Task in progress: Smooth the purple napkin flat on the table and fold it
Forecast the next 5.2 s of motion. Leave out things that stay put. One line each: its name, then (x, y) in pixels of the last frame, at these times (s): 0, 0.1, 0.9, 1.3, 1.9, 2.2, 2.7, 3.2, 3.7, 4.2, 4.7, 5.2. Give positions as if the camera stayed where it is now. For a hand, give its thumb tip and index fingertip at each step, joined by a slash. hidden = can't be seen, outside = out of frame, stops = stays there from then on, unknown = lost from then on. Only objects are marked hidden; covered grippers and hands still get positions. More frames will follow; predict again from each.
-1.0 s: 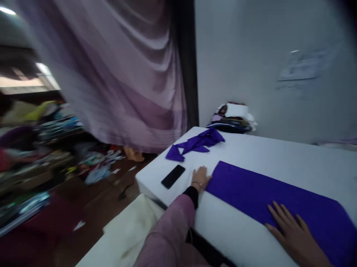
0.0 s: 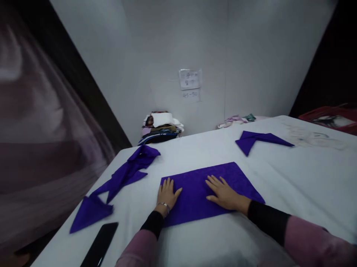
left hand: (180, 188)/(172, 180) (179, 186)/(171, 178) (179, 185)/(171, 177) (198, 204)/(192, 190) (210, 201)/(202, 186) (211, 200)/(202, 187) (166, 203)/(158, 196) (189, 181)/(186, 174) (172, 181)/(167, 175) (185, 179)/(180, 171) (174, 181)/(168, 175) (195, 189)/(188, 179)
right hand: (206, 197)/(204, 181) (202, 193)/(201, 177) (217, 187)/(216, 173) (206, 203)/(207, 185) (235, 189)/(235, 175) (216, 198)/(212, 188) (244, 195)/(238, 189) (189, 182)/(190, 172) (221, 168)/(222, 160) (209, 172)/(212, 162) (215, 171)/(218, 163) (199, 191)/(200, 178)

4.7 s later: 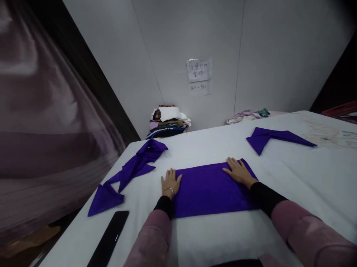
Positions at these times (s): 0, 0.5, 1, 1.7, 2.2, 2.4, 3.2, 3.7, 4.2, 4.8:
left hand: (181, 175)/(176, 170) (202, 185)/(195, 175) (165, 194)/(157, 189) (203, 197)/(194, 186) (169, 203)/(161, 196) (166, 204)/(159, 196) (174, 197)/(169, 188) (198, 176)/(192, 168) unknown
right hand: (224, 169)/(226, 160) (206, 187)/(207, 174) (254, 186)/(250, 179) (226, 197)/(222, 184) (263, 196)/(254, 190) (260, 193)/(253, 186) (241, 178)/(241, 167) (203, 178)/(204, 168) (236, 162)/(240, 156) (228, 193)/(229, 177)

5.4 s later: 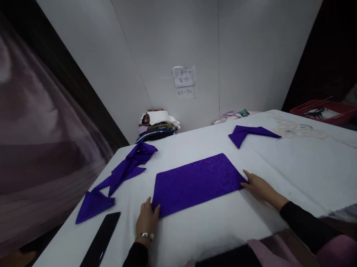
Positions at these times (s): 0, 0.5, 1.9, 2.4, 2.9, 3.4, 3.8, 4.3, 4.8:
purple rectangular napkin: (195, 182) (194, 184) (207, 183) stops
left hand: (156, 203)/(149, 198) (156, 205)/(152, 202) (195, 202)/(185, 190) (182, 183)/(175, 179) (177, 183)/(168, 178) (175, 182)/(167, 178) (161, 184)/(160, 181) (162, 182)/(163, 182) (162, 181)/(162, 177)
right hand: (242, 182)/(242, 170) (241, 180)/(240, 170) (206, 208)/(201, 192) (230, 187)/(223, 173) (175, 190)/(174, 180) (199, 174)/(197, 166) (214, 170)/(212, 162) stops

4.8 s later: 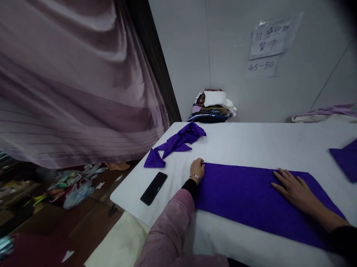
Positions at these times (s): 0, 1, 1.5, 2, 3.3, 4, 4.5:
purple rectangular napkin: (257, 197) (256, 196) (256, 197) (254, 194) (243, 190) (243, 190) (258, 193)
right hand: (273, 185)/(272, 173) (222, 168)/(218, 161) (224, 164)/(220, 162) (211, 181)/(211, 170) (274, 180)/(278, 169) (292, 178)/(298, 170) (204, 182)/(205, 169)

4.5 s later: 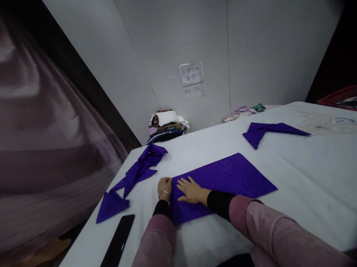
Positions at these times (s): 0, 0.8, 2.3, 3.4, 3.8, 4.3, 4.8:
left hand: (170, 179)/(171, 179) (183, 180)/(179, 175) (204, 192)/(196, 183) (175, 205)/(166, 198) (211, 194)/(200, 183) (181, 201)/(172, 193) (181, 197)/(171, 190)
right hand: (177, 200)/(175, 186) (182, 192)/(180, 179) (253, 176)/(255, 165) (223, 190)/(220, 177) (221, 188)/(220, 175) (229, 184)/(228, 171) (253, 171)/(254, 160)

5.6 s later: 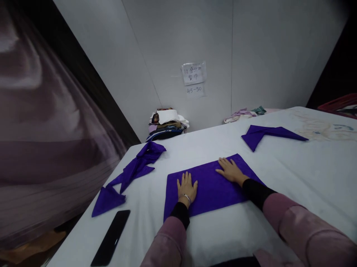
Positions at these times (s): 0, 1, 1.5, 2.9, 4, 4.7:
left hand: (196, 181)/(190, 174) (176, 177)/(169, 173) (197, 189)/(190, 180) (188, 197)/(180, 187) (172, 208)/(163, 198) (168, 216)/(160, 206)
right hand: (217, 170)/(218, 161) (232, 164)/(234, 156) (201, 196)/(201, 180) (255, 193)/(254, 178) (241, 195)/(240, 179) (247, 193)/(243, 184)

